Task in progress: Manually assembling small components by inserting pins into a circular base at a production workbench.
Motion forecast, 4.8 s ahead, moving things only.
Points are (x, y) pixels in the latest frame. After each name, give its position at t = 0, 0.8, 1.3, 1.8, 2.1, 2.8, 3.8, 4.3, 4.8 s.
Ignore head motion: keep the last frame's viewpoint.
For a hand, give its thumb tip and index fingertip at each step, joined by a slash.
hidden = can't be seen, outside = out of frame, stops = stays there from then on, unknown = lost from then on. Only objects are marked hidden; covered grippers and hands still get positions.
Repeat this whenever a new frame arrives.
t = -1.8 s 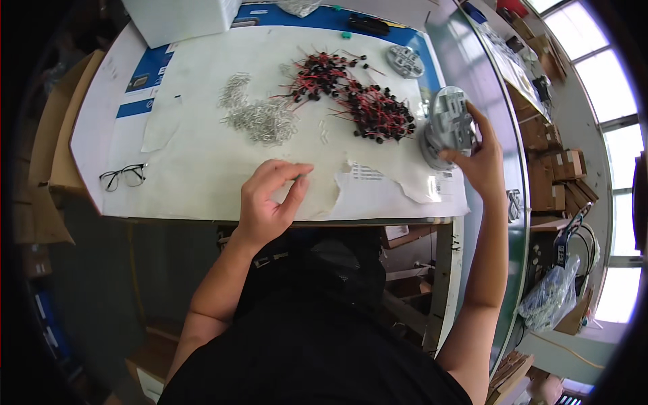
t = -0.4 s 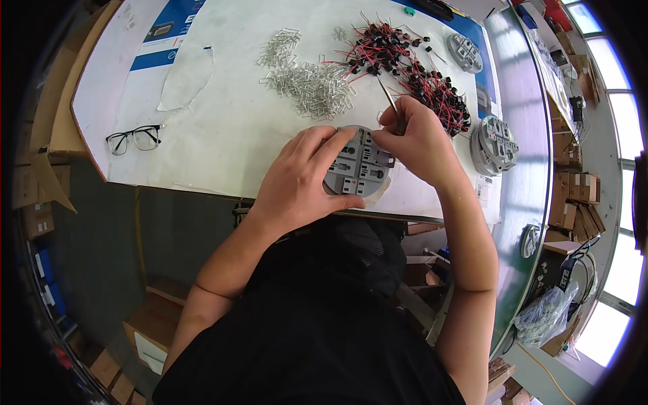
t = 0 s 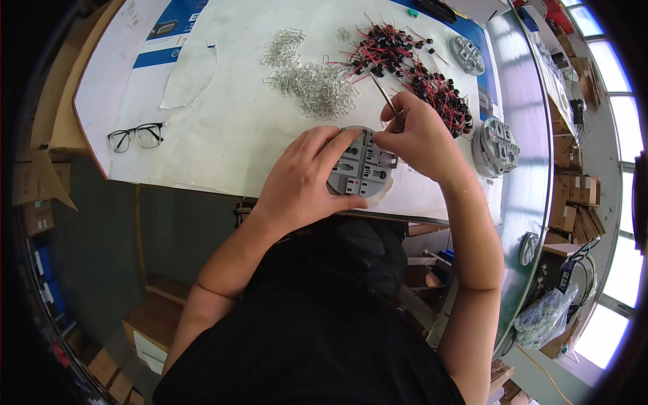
small flat screwdriver: (390, 103) (388, 107) (385, 111) (408, 120) (426, 131) (434, 130) (418, 173) (391, 171) (466, 189)
small green block: hidden hidden (350, 149) (336, 132) (369, 137) hidden (376, 141) stops
black component with red wires: hidden hidden hidden hidden hidden hidden (382, 165) (378, 178) (379, 181)
left hand: (358, 200)/(358, 131) (360, 202)/(360, 133) (358, 202)/(357, 131) (350, 155)/(348, 116) (363, 146)/(369, 131) (367, 168)/(377, 130) (372, 171)/(373, 158) (360, 171)/(354, 167) (360, 178)/(359, 168)
right hand: (378, 138)/(387, 121) (370, 134)/(384, 117) (367, 127)/(382, 134) (385, 120)/(385, 131) (411, 120)/(403, 131) (429, 138)/(435, 131) (380, 173)/(386, 160) (385, 186)/(388, 173) (427, 166)/(411, 181)

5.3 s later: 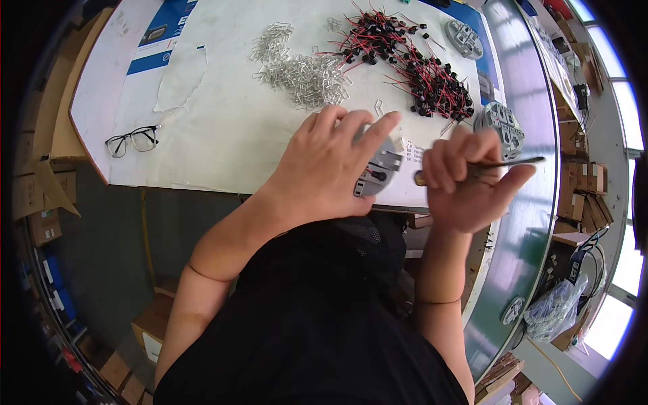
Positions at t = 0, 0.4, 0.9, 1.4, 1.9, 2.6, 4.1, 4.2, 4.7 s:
round gray plastic base: (366, 160) (359, 149) (366, 156) (368, 156) (369, 160) (364, 157) (544, 163) (544, 165) (548, 190)
small flat screwdriver: (478, 168) (386, 162) (375, 168) (372, 169) (362, 169) (362, 164) hidden hidden (522, 135)
small green block: hidden hidden hidden hidden hidden hidden (285, 131) (287, 135) (299, 137)
left hand: (366, 189)/(396, 117) (343, 193)/(341, 112) (350, 198)/(349, 119) (350, 199)/(352, 120) (344, 198)/(353, 121) unknown
right hand: (532, 157)/(468, 170) (393, 160)/(407, 173) (379, 169)/(400, 181) (376, 170)/(397, 180) (368, 176)/(388, 184) (374, 169)/(392, 177) (548, 155)/(549, 166) (537, 137)/(533, 155) (503, 134)/(513, 151)

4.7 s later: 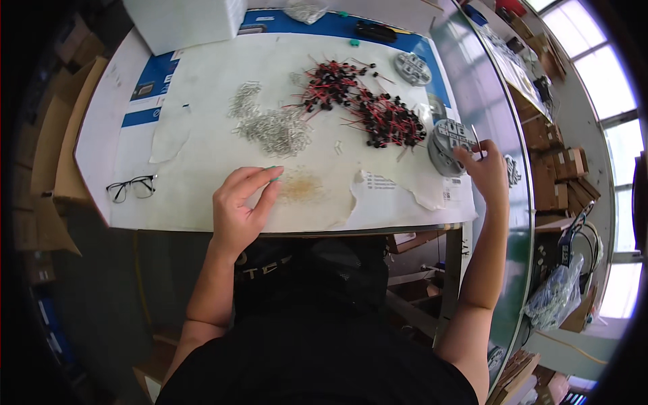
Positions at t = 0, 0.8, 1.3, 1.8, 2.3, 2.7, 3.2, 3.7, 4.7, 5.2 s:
round gray plastic base: (453, 141) (302, 193) (313, 195) (317, 198) (319, 197) (317, 197) (318, 197) stops
small flat screwdriver: (478, 144) (351, 133) (346, 127) (347, 139) (347, 140) (341, 148) (345, 155) (350, 149) (352, 84) (390, 89)
small green block: (274, 179) (300, 163) (307, 165) (307, 164) (307, 164) (308, 164) (312, 174) (321, 168) hidden hidden
left hand: (276, 183)/(279, 169) (310, 229)/(310, 163) (316, 231)/(318, 163) (322, 232)/(318, 163) unknown
right hand: (459, 147)/(473, 161) (345, 153)/(343, 140) (348, 142)/(352, 136) (332, 167)/(342, 153) (331, 159)/(348, 145) (332, 166)/(347, 171) (333, 168)/(343, 176) (336, 159)/(341, 171) (351, 101)/(357, 95) (386, 94)/(385, 92)

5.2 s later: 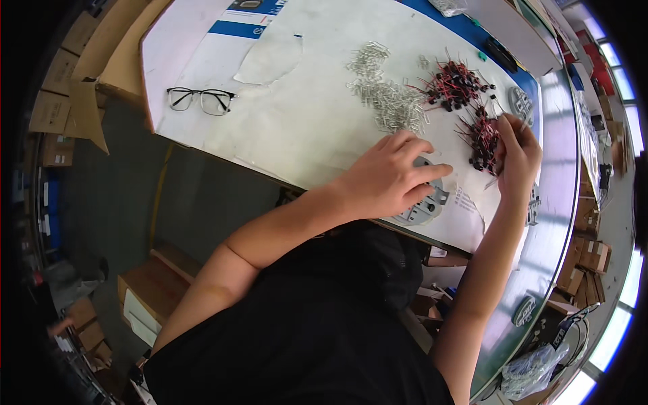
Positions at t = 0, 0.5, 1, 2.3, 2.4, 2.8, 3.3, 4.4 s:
small flat screwdriver: (502, 116) (492, 179) (472, 191) (456, 218) (452, 209) (429, 206) (464, 211) (436, 201)
black component with red wires: hidden (457, 172) (442, 184) (433, 207) (428, 207) hidden hidden hidden
left hand: (426, 184)/(444, 166) (443, 179)/(452, 155) (434, 183)/(432, 178) (415, 199)/(411, 193) (412, 196)/(408, 191) (408, 197)/(411, 187) (411, 201)/(419, 176) (397, 220)/(409, 146)
right hand: (498, 120)/(496, 116) (456, 176)/(463, 161) (435, 191)/(444, 178) (431, 214)/(441, 198) (428, 215)/(437, 199) (430, 212)/(433, 202) (454, 182)/(435, 205) (443, 202)/(450, 216)

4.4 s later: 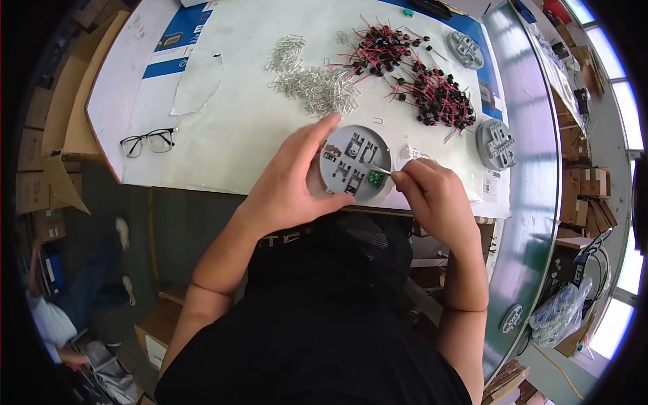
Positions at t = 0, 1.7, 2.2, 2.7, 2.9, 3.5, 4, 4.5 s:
round gray plastic base: (354, 162) (362, 165) (360, 167) (360, 168) (366, 164) (504, 106) (539, 164) (545, 188)
small flat screwdriver: (390, 173) (368, 170) (362, 169) (362, 173) hidden hidden hidden hidden
small green block: hidden hidden hidden hidden hidden (303, 149) (310, 148) (315, 138)
right hand: (395, 171)/(412, 184) (371, 173)/(391, 181) (373, 177)/(393, 185) (373, 179)/(388, 185) (377, 177)/(393, 179) (451, 128)/(470, 119) (545, 162)/(544, 172) (512, 153)/(509, 170)

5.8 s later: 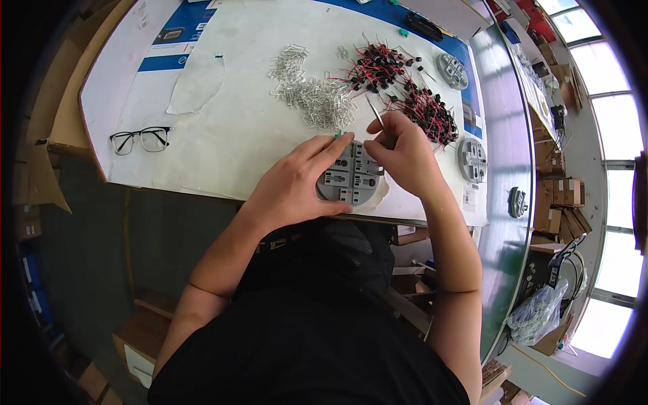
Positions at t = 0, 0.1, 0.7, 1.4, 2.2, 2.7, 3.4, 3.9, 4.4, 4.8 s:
small flat screwdriver: (380, 119) (381, 118) (375, 126) (371, 128) (397, 137) (394, 94) (431, 167) (432, 178) (420, 179) (396, 181)
small green block: (338, 135) (337, 136) (337, 135) (338, 142) (356, 149) (360, 151) (367, 155) (367, 155) (367, 155) (361, 153)
black component with red wires: hidden hidden hidden hidden hidden (390, 112) (397, 156) (389, 174) (382, 183) (371, 188)
left hand: (343, 206)/(351, 134) (343, 205)/(351, 135) (344, 207)/(352, 135) (336, 151)/(345, 132) (353, 155)/(357, 142) (353, 166)/(352, 153) (384, 168)/(385, 125) (375, 182)/(376, 168) (374, 189)/(373, 185) (342, 189)/(338, 185)
right hand: (364, 145)/(372, 140) (363, 143)/(373, 136) (360, 147)/(368, 152) (350, 150)/(359, 153) (376, 130)/(371, 138) (396, 115)/(401, 110) (391, 164)/(404, 153) (378, 184)/(391, 172) (373, 192)/(381, 174) (373, 196)/(377, 182)

